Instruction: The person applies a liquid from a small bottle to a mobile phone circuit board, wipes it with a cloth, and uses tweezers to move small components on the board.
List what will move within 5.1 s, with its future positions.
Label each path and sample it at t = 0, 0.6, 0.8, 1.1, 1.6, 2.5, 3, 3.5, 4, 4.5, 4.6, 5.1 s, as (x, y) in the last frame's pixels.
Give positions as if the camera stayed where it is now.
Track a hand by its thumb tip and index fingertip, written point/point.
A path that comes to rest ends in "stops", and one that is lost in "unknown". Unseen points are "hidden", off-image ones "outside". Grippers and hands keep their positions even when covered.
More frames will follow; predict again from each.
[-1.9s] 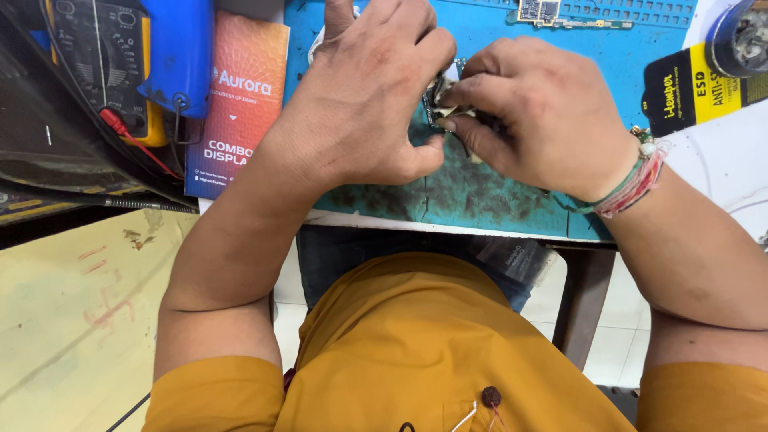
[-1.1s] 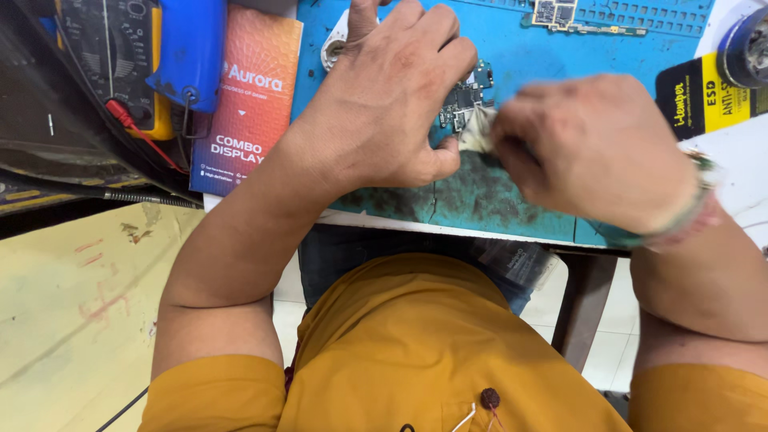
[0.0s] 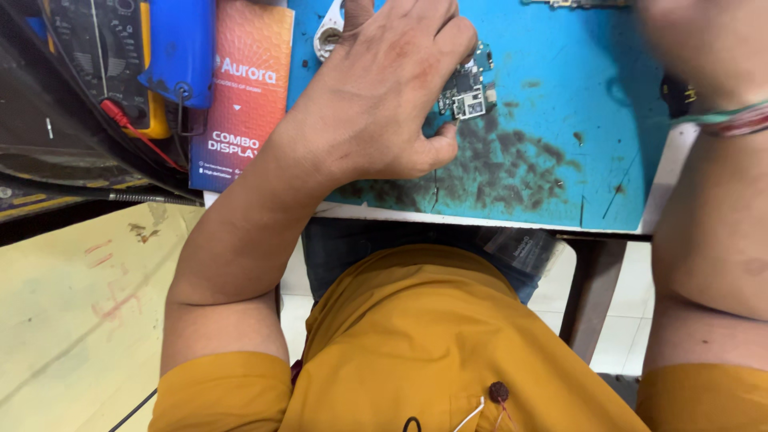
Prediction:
metal tweezers: hidden hidden (631, 42) (612, 45) (571, 57) (566, 59) (564, 62) (568, 70) (567, 72) (563, 70) (554, 74) (564, 68)
right hand: (639, 8)/outside (579, 32)/(582, 25) (548, 34)/(553, 29) (540, 54)/(553, 40) (517, 73)/(508, 61) (508, 76)/(505, 64) (512, 83)/(507, 71) (516, 95)/(512, 80) (513, 95)/(509, 81) (511, 97)/(505, 80) (505, 102)/(498, 85) (510, 95)/(506, 78)

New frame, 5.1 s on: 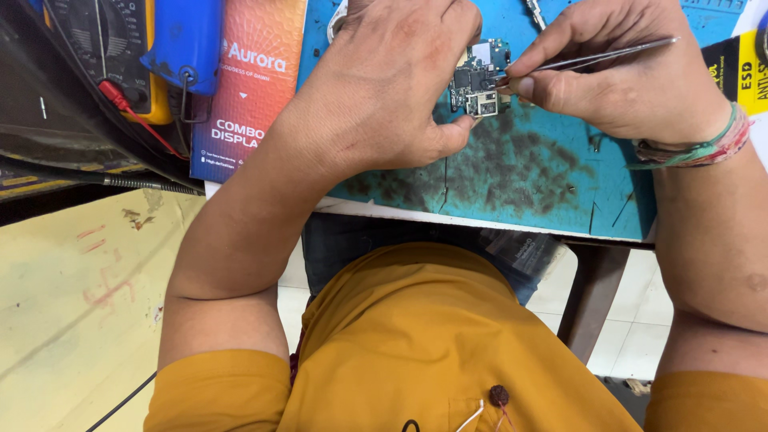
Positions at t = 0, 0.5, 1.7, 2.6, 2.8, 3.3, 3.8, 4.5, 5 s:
metal tweezers: (586, 60) (580, 60) (578, 65) (583, 54) (570, 67) (569, 65) (570, 65) (571, 61) (568, 59)
right hand: (527, 87)/(523, 68) (524, 88)/(518, 69) (527, 90)/(518, 74) (531, 82)/(525, 63) (520, 87)/(514, 71) (517, 87)/(512, 69) (515, 84)/(510, 69) (514, 82)/(508, 65) (514, 78)/(508, 61)

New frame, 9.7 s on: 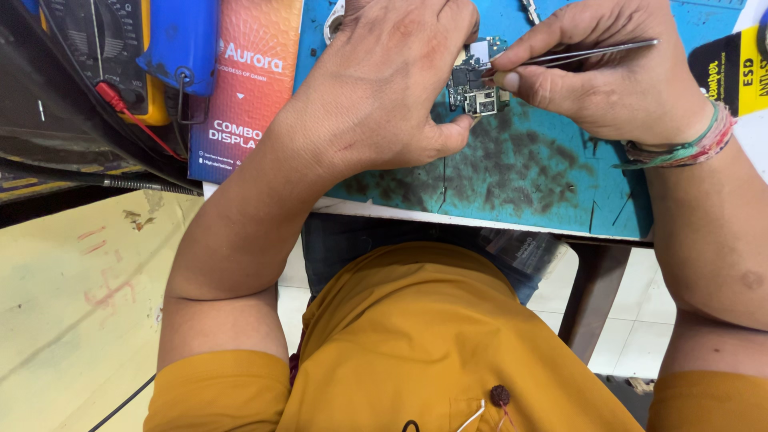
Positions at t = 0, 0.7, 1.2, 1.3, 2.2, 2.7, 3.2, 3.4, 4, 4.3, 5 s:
metal tweezers: (568, 56) (570, 54) (570, 54) (570, 56) (567, 52) (568, 55) (571, 55) (569, 57) (586, 44) outside (599, 33)
orange Aurora combo display box: (244, 89) (244, 89) (244, 89) (244, 89) (244, 89) (244, 89) (244, 89) (244, 89) (244, 89) (244, 89) (268, 106)
left hand: (465, 123)/(458, 47) (464, 121)/(458, 45) (466, 122)/(457, 45) (466, 122)/(457, 45) (466, 122)/(460, 45) (465, 122)/(459, 43) (462, 120)/(458, 43) (463, 123)/(456, 46) (476, 64)/(470, 45) (483, 28)/(429, 49) (479, 138)/(476, 26)
right hand: (516, 81)/(508, 61) (516, 78)/(509, 59) (515, 79)/(508, 60) (514, 82)/(507, 63) (515, 75)/(507, 56) (509, 78)/(503, 58) (514, 79)/(509, 59) (512, 80)/(505, 60) (519, 44)/(521, 39) outside (534, 35)/(544, 34)

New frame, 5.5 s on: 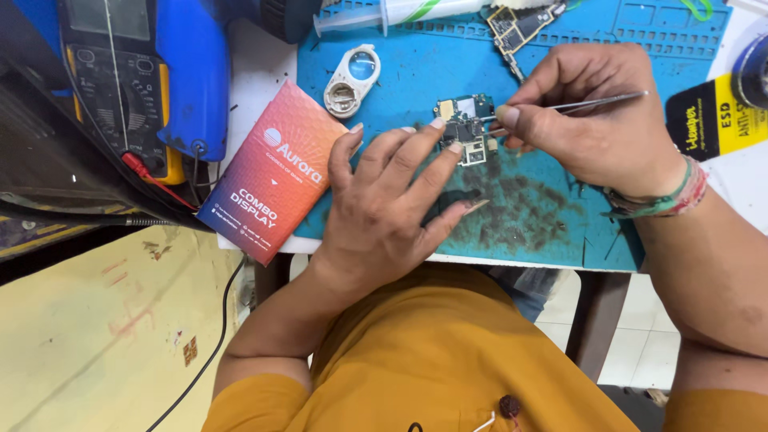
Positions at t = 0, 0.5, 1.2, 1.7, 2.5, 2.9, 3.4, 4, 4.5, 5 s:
metal tweezers: (564, 108) (561, 114) (558, 116) (558, 111) (558, 110) (552, 110) (548, 112) (544, 114) (559, 108) (559, 107)
right hand: (511, 110)/(519, 111) (507, 121)/(513, 119) (506, 122)/(509, 120) (507, 117)/(509, 118) (505, 118)/(505, 116) (500, 119)/(500, 119) (498, 122)/(498, 120) (497, 126)/(495, 121) (502, 115)/(506, 116) (506, 117)/(510, 116)

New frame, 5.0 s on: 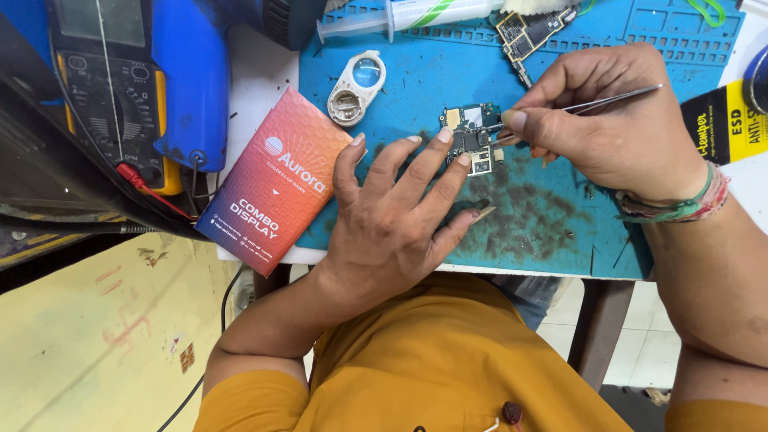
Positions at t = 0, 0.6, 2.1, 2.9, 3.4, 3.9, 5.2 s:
right hand: (518, 119)/(521, 117) (516, 120)/(517, 121) (511, 121)/(510, 121) (519, 115)/(522, 116) (517, 115)/(518, 116) (513, 119)/(514, 119) (504, 121)/(505, 118)

